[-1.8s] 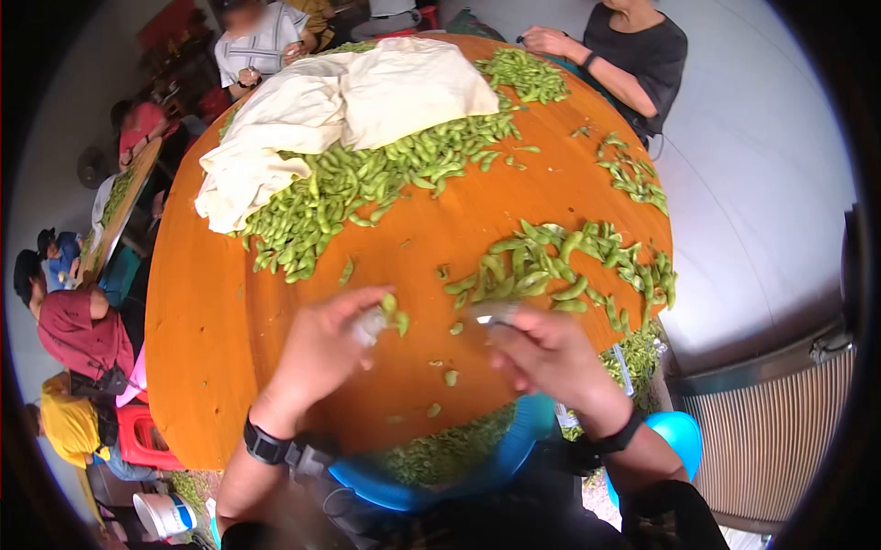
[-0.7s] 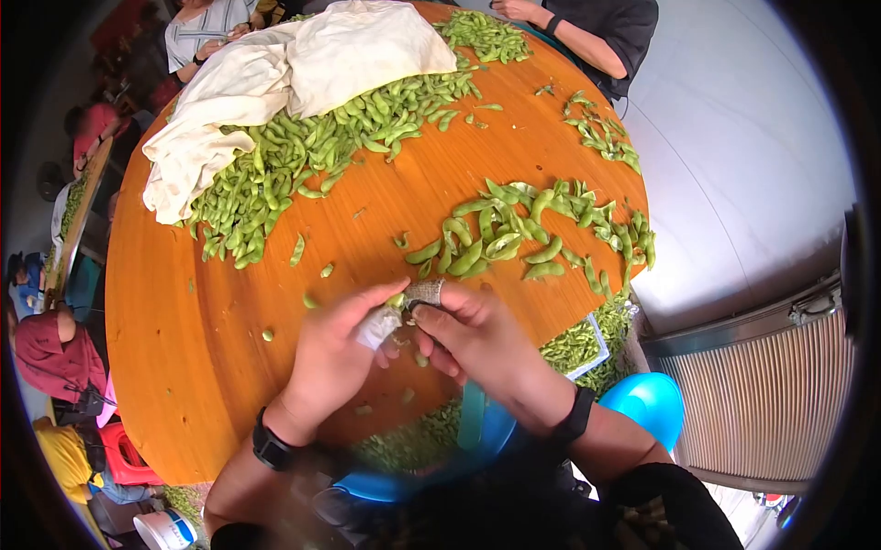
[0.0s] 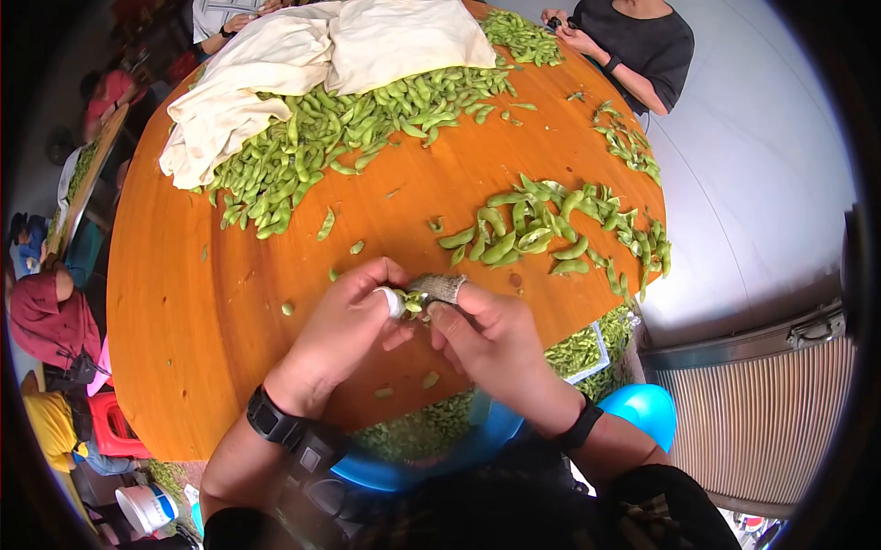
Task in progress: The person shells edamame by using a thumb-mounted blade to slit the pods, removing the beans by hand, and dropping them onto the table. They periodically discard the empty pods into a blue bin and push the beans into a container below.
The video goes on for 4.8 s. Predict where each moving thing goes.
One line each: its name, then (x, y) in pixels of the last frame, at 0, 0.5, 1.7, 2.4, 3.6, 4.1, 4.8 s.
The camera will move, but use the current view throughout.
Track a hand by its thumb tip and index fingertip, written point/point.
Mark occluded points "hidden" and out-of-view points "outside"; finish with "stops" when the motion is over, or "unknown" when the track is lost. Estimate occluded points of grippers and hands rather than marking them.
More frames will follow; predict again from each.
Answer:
small blade with teal handle: (434, 304) (448, 286) (500, 297) (475, 312) hidden (497, 330) (446, 295)
green edamame pod: (413, 301) (422, 283) (469, 309) (457, 298) (460, 325) (454, 367) (454, 367)
left hand: (402, 284)/(409, 278) (414, 299)/(427, 275) (461, 314)/(468, 296) (436, 319)/(462, 282) (447, 339)/(469, 308) (354, 318)/(375, 292) (351, 299)/(360, 278)
right hand: (436, 313)/(419, 300) (449, 296)/(431, 286) (498, 307)/(483, 308) (476, 325)/(471, 340) (474, 346)/(474, 346) (501, 337)/(489, 321) (453, 310)/(445, 315)

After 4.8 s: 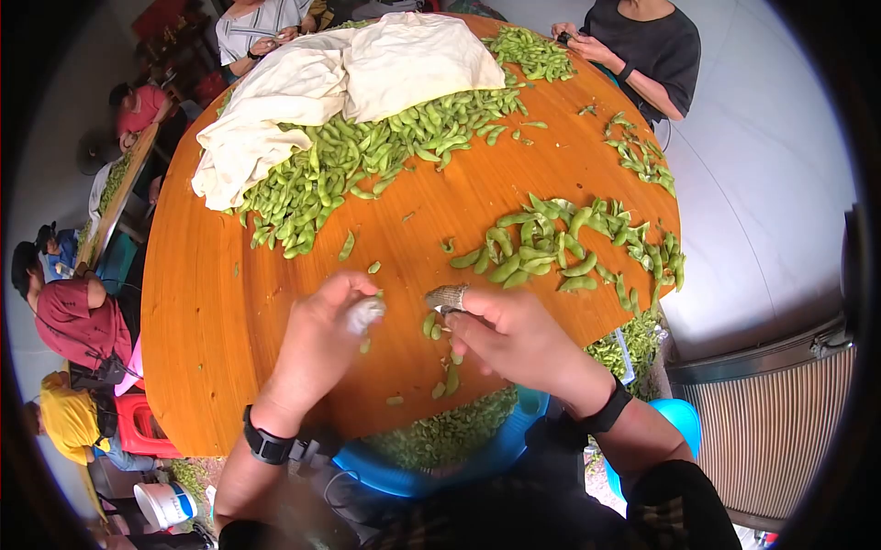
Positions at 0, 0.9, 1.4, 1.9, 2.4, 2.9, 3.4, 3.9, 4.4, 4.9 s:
small blade with teal handle: (449, 312) (459, 307) (459, 314) (446, 326) (490, 298) (529, 272) (576, 252) (577, 276) stops
green edamame pod: (452, 379) (452, 379) (452, 379) (452, 379) (452, 379) (452, 379) (460, 360) (487, 316) hidden hidden
short edamame pod piece: (377, 296) (444, 295) (442, 308) (434, 322) (427, 322) (429, 319) hidden hidden hidden hidden
slender green edamame pod: (346, 246) (346, 246) (346, 246) (346, 246) (346, 246) (346, 246) (346, 246) (346, 246) (346, 246) (366, 231)
left hand: (365, 315)/(373, 296) (430, 317)/(442, 295) (420, 327)/(439, 296) (435, 337)/(430, 305) (420, 343)/(424, 313) (413, 333)/(417, 317) (449, 370)/(459, 351) (466, 337)/(467, 320) (343, 330)/(331, 284) (352, 251)/(351, 238)
right hand: (454, 326)/(448, 330) (459, 312)/(440, 302) (461, 324)/(447, 320) (457, 336)/(452, 331) (450, 338)/(443, 334) (523, 284)/(514, 276) (558, 258)/(555, 252) (563, 280)/(562, 291) (573, 276)/(568, 281) (571, 281)/(564, 284)

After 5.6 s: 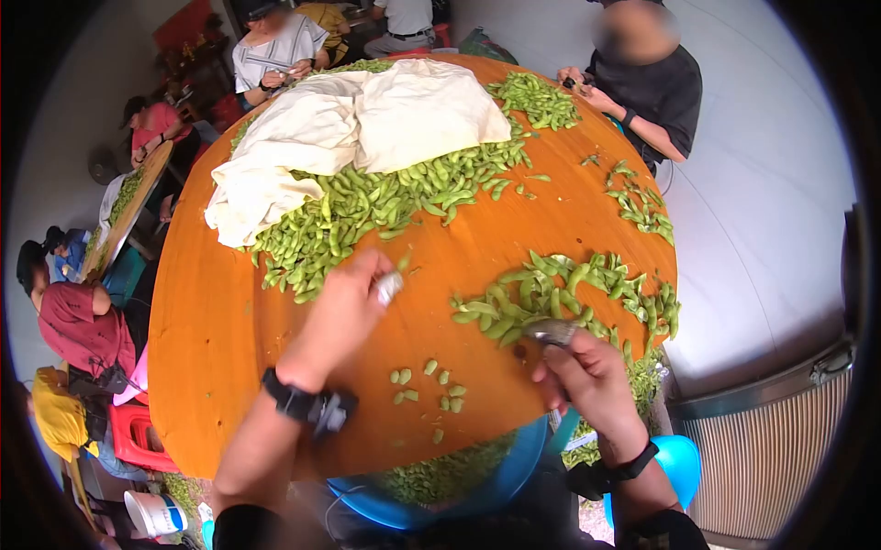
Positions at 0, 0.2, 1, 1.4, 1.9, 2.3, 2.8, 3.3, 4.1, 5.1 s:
small blade with teal handle: (553, 344) (489, 347) (461, 365) (465, 357) (455, 352) (448, 365) (537, 335) hidden hidden (621, 347)
slender green edamame pod: (402, 264) (446, 328) (447, 352) (442, 351) (432, 341) (425, 354) (513, 328) hidden hidden hidden
pile of empty edamame pods: (544, 296) (544, 296) (544, 296) (544, 296) (544, 296) (544, 296) (544, 296) (565, 282) (575, 289) (608, 289)
left hand: (379, 287)/(388, 272) (432, 355)/(444, 324) (422, 369)/(449, 331) (422, 366)/(452, 334) (428, 360)/(444, 331) (420, 362)/(432, 340) (410, 374)/(429, 367) (449, 317)/(466, 303) (364, 403)/(369, 394) (421, 307)/(424, 289)
right hand: (552, 349)/(537, 340) (490, 352)/(474, 345) (456, 373)/(449, 376) (459, 362)/(448, 367) (453, 359)/(441, 357) (444, 371)/(435, 369) (534, 344)/(524, 328) (530, 326)/(526, 314) (493, 307)/(491, 300) (616, 354)/(625, 347)

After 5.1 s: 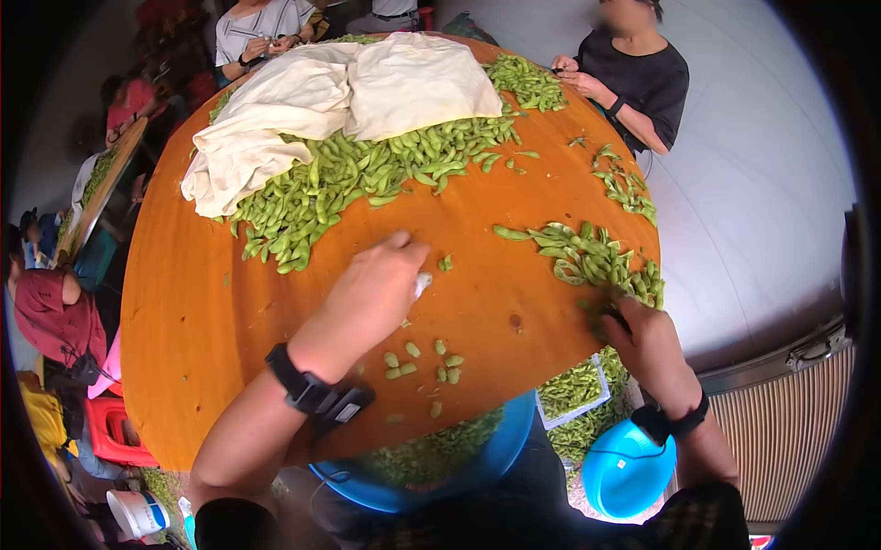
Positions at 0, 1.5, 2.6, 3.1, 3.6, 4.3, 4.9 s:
small blade with teal handle: (615, 316) (444, 308) (446, 334) (442, 333) (438, 332) (438, 332) (433, 340)
green edamame pod: hidden (409, 289) (417, 320) (421, 324) (418, 318) (421, 323) (413, 333)
pile of empty edamame pods: (600, 261) (626, 276) stops
left hand: (417, 274)/(420, 255) (404, 313)/(396, 297) (401, 341)/(407, 270) (415, 357)/(428, 300) (406, 341)/(435, 292) (411, 346)/(433, 299) (412, 337)/(429, 321)
right hand: (611, 323)/(619, 316) (444, 316)/(430, 327) (442, 338)/(440, 334) (443, 347)/(432, 344) (442, 344)/(432, 351) (440, 345)/(436, 354) (433, 347)/(422, 347)

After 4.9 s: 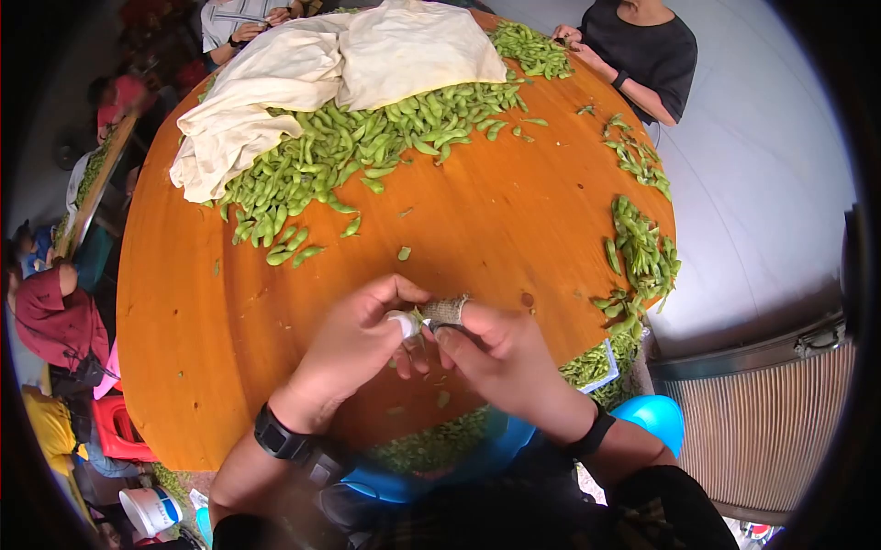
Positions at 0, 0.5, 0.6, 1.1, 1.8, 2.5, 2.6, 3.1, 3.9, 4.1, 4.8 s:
small blade with teal handle: (439, 326) (559, 265) (561, 265) (461, 292) (456, 311) (445, 316) (446, 315) (442, 326) (461, 333) (485, 334) (561, 267)
green edamame pod: (417, 316) (531, 253) (530, 255) (503, 273) stops
green edamame pod: (307, 254) (307, 254) (308, 251) (439, 277) (435, 303) (432, 308) (432, 306) (428, 317) (427, 316) (427, 316) (501, 311)
left hand: (415, 322)/(435, 304) (313, 292)/(318, 268) (303, 271)/(304, 254) (427, 305)/(439, 267) (419, 308)/(444, 287) (404, 329)/(442, 281) (405, 326)/(439, 285) (417, 336)/(429, 310) (424, 349)/(447, 278) (426, 330)/(453, 267) (343, 264)/(345, 244)
right hand: (440, 334)/(427, 334) (557, 273)/(549, 282) (560, 274)/(548, 277) (465, 308)/(442, 301) (459, 312)/(445, 318) (448, 323)/(438, 330) (449, 321)/(439, 327) (458, 344)/(448, 338) (463, 346)/(455, 338) (462, 344)/(463, 318) (556, 281)/(541, 261)

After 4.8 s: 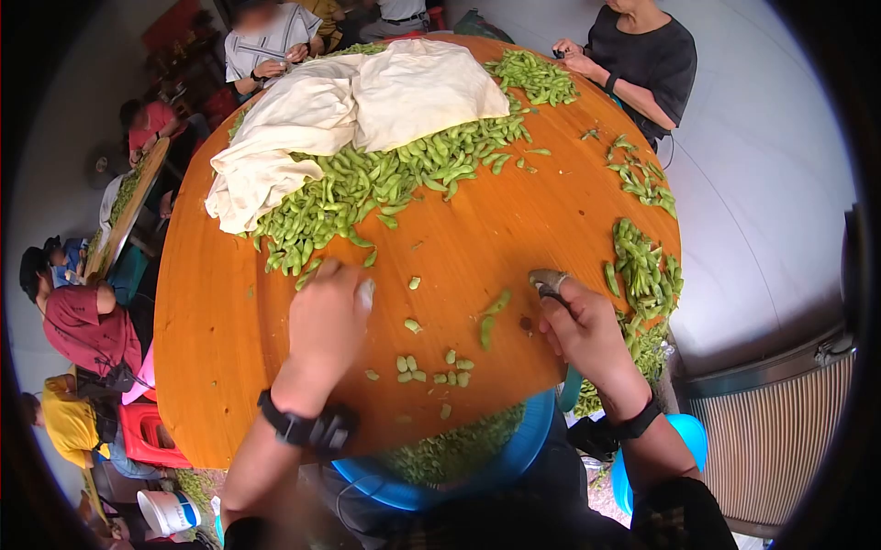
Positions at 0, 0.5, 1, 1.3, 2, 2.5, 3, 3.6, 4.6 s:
small blade with teal handle: (551, 293) (456, 305) (453, 321) (475, 314) (457, 326) (465, 316) (453, 331) (442, 368) (475, 333)
green edamame pod: hidden (429, 293) (434, 312) (434, 314) (437, 320) (450, 309) (440, 321) (433, 360) (454, 329)
left hand: (359, 293)/(361, 276) (421, 313)/(429, 284) (426, 325)/(441, 300) (423, 321)/(433, 295) (426, 326)/(448, 305) (422, 328)/(449, 289) (427, 324)/(438, 305) (424, 362)/(424, 339) (403, 362)/(414, 342)
right hand: (546, 306)/(533, 288) (462, 313)/(451, 321) (454, 332)/(440, 336) (479, 319)/(467, 325) (457, 332)/(441, 333) (465, 327)/(454, 323) (458, 343)/(451, 344) (449, 377)/(449, 371) (482, 347)/(473, 336)

